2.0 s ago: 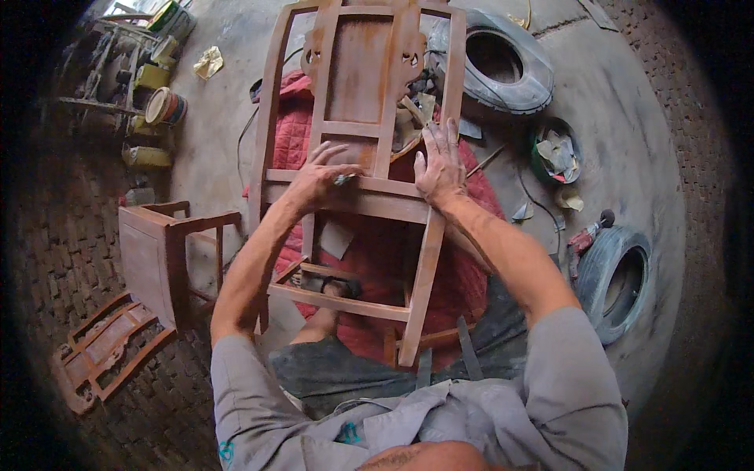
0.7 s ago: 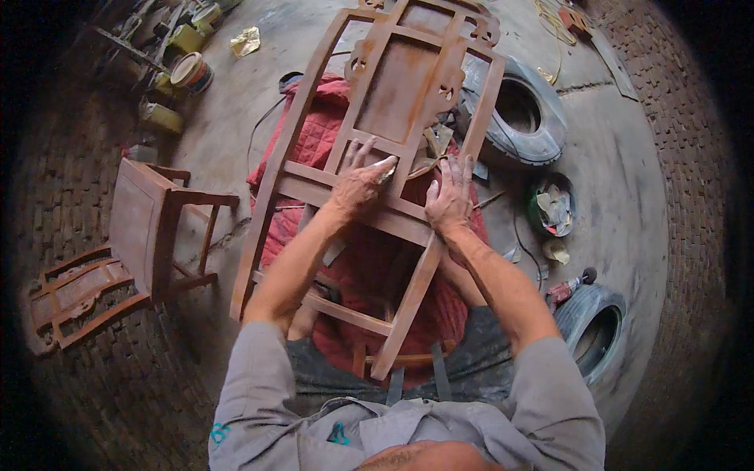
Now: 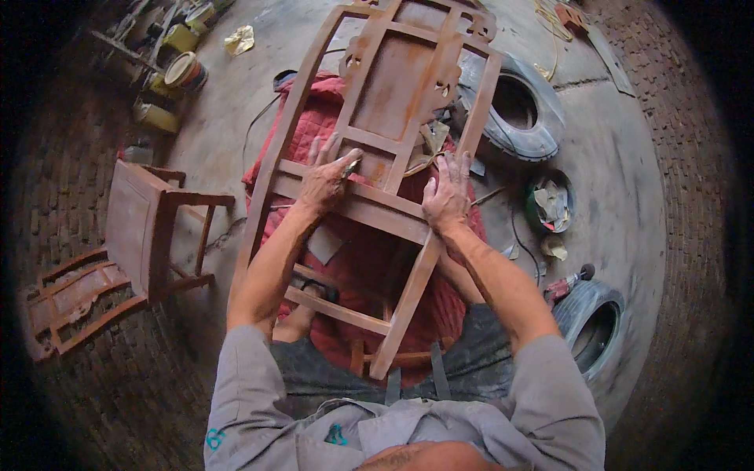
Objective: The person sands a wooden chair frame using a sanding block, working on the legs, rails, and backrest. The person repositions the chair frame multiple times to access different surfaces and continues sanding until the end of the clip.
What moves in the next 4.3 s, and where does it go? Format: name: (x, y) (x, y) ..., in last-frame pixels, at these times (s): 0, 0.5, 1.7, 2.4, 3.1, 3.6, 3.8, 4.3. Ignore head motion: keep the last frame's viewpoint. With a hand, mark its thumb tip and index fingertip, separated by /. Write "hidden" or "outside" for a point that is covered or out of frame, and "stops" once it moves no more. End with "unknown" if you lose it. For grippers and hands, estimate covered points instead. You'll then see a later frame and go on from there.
folded sandpaper pad: (351, 168) (373, 181) (341, 184) (361, 188) (361, 191) (387, 181) (381, 187) (381, 170)
left hand: (357, 177)/(372, 155) (364, 183)/(377, 163) (339, 190)/(362, 173) (343, 197)/(368, 175) (345, 190)/(369, 174) (374, 187)/(391, 165) (373, 189)/(388, 167) (373, 175)/(384, 149)

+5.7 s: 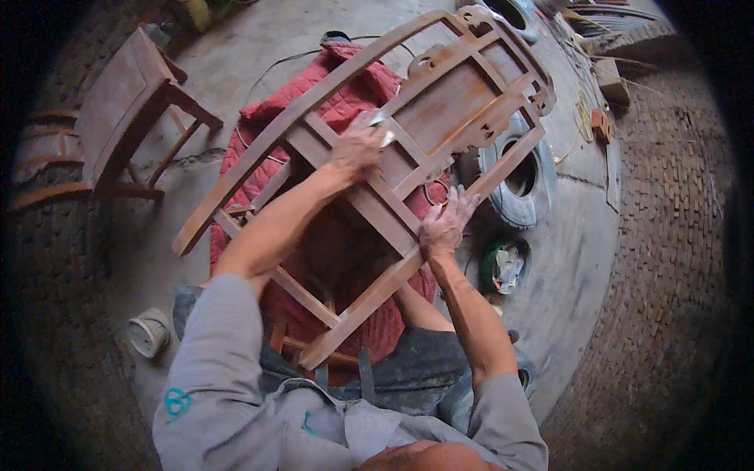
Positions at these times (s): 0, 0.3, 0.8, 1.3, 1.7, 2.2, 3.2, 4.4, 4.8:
wooden chair frame: (391, 159) (381, 148) (386, 153) (395, 161) (393, 165) (385, 157) (388, 155) (386, 157) (391, 162)
folded sandpaper pad: (384, 133) (428, 168) (438, 182) (395, 230) (403, 299) (426, 231) (448, 222) (462, 248) (434, 69)
left hand: (372, 142)/(381, 120) (413, 168)/(427, 147) (434, 180)/(443, 159) (390, 228)/(393, 224) (398, 295)/(403, 297) (345, 152)/(348, 126) (353, 161)/(361, 137) (358, 162)/(359, 136) (261, 173)/(254, 145)
right hand: (437, 206)/(454, 187) (437, 207)/(452, 188) (436, 208)/(452, 189) (429, 213)/(441, 197) (414, 302)/(396, 292) (433, 232)/(434, 216) (457, 226)/(456, 206) (446, 255)/(449, 238) (424, 90)/(427, 72)

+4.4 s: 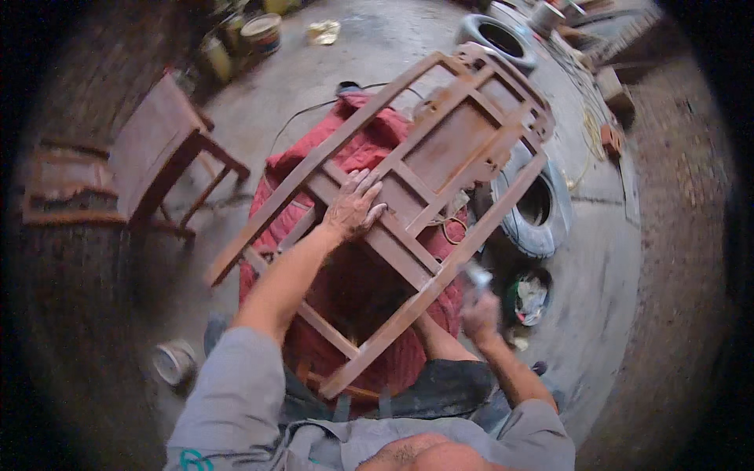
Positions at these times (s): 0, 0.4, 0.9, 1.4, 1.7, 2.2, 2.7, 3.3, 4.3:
wooden chair frame: (398, 200) (403, 204) (394, 206) (411, 202) (393, 200) (396, 198) (372, 201) (373, 206) (388, 201)
folded sandpaper pad: (476, 280) (437, 112) (421, 104) (405, 98) (396, 94) (398, 96) (400, 80) (406, 170) (427, 214)
left hand: (375, 206)/(374, 182) (287, 218)/(280, 192) (289, 217)/(283, 198) (284, 215)/(278, 193) (275, 231)/(269, 209) (276, 229)/(268, 210) (272, 233)/(266, 211) (274, 229)/(268, 209) (274, 227)/(268, 207)
right hand: (460, 288)/(463, 272) (430, 134)/(431, 116) (402, 125)/(409, 102) unknown

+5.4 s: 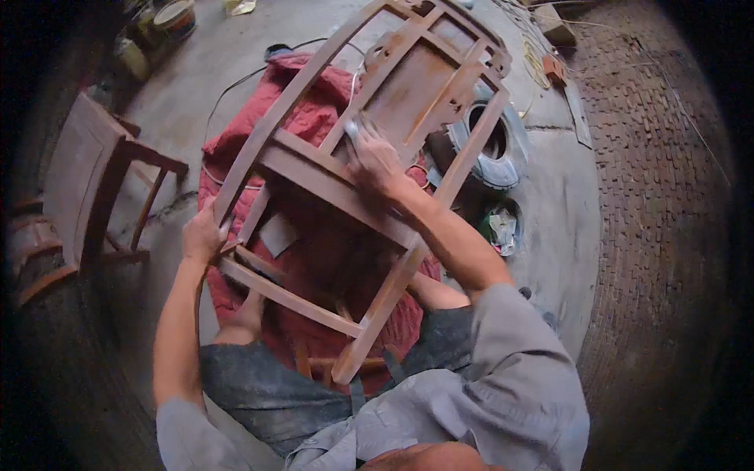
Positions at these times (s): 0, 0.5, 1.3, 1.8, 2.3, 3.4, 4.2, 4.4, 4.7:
wooden chair frame: (348, 159) (362, 157) (348, 152) (335, 137) (296, 164) (313, 163) (334, 159) stops
folded sandpaper pad: (353, 130) (419, 140) (418, 212) (515, 318) (352, 253) (422, 312) (448, 301) (452, 304) (454, 309)
left hand: (229, 217)/(217, 201) (228, 217)/(216, 200) (222, 215)/(207, 199) (217, 202)/(197, 187) (190, 228)/(177, 210) (323, 196)/(287, 200) (346, 187)/(307, 188) stops
right hand: (359, 154)/(354, 136) (423, 149)/(416, 133) (415, 228)/(418, 208) (511, 327)/(513, 317) (356, 278)/(352, 254) (428, 321)/(426, 320) (453, 298)/(447, 308) (457, 299)/(451, 310) (457, 304)/(453, 315)

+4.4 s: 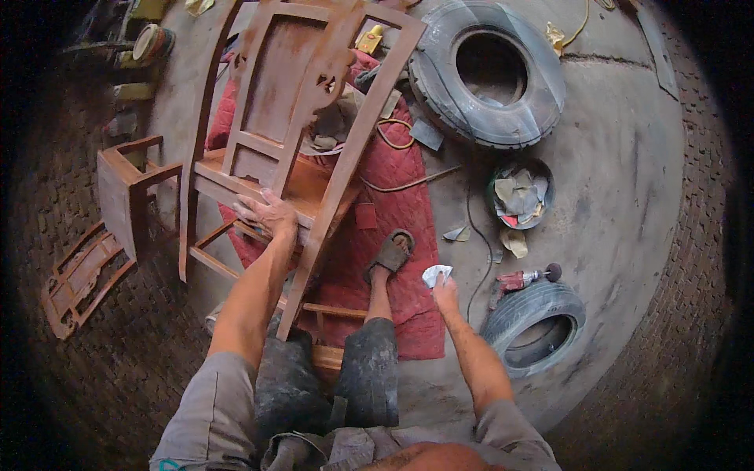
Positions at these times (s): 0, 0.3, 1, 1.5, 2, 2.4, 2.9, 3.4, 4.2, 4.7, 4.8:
wooden chair frame: (254, 162) (255, 160) (249, 155) (259, 159) (273, 160) (277, 160) (279, 155) (264, 157) (261, 166) (264, 158) (261, 159)
folded sandpaper pad: (436, 276) (438, 281) (437, 293) (436, 221) (383, 121) (384, 124) (387, 124) (509, 122) (505, 107) stops
left hand: (265, 189)/(237, 198) (266, 185)/(237, 193) (258, 182)/(231, 190) (268, 187)/(236, 190) (278, 190)/(246, 191) (278, 187)/(246, 189) (282, 184)/(244, 185) (270, 183)/(237, 189) (265, 191)/(235, 196) stops
right hand: (439, 273)/(436, 280) (441, 278)/(439, 287) (442, 291)/(433, 298) (440, 222)/(430, 220) (408, 118)/(383, 121) (406, 124)/(388, 120) (402, 123)/(386, 121) (500, 130)/(507, 134) (514, 127)/(508, 105) stops

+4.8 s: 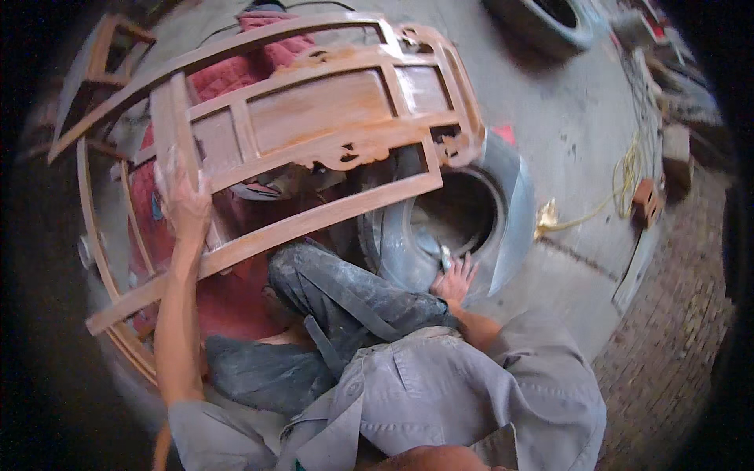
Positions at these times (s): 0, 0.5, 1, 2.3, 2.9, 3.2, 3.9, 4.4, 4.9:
folded sandpaper pad: (445, 257) (452, 257) (459, 224) (430, 220) (381, 260) (403, 179) (423, 133) (380, 141) (407, 132)
left hand: (203, 176)/(177, 149) (204, 170)/(179, 145) (208, 169)/(183, 146) (252, 174)/(233, 151) (371, 262)/(362, 262) (254, 197)/(245, 187) (186, 170)/(171, 169) (178, 173)/(169, 177) (179, 177)/(172, 182)
right hand: (441, 274)/(449, 256) (451, 264)/(457, 254) (457, 240)/(460, 239) (440, 219)/(440, 217) (394, 249)/(367, 246) (427, 169)/(399, 153) (429, 147)/(423, 120) (390, 158)/(383, 126) (408, 157)/(408, 145)

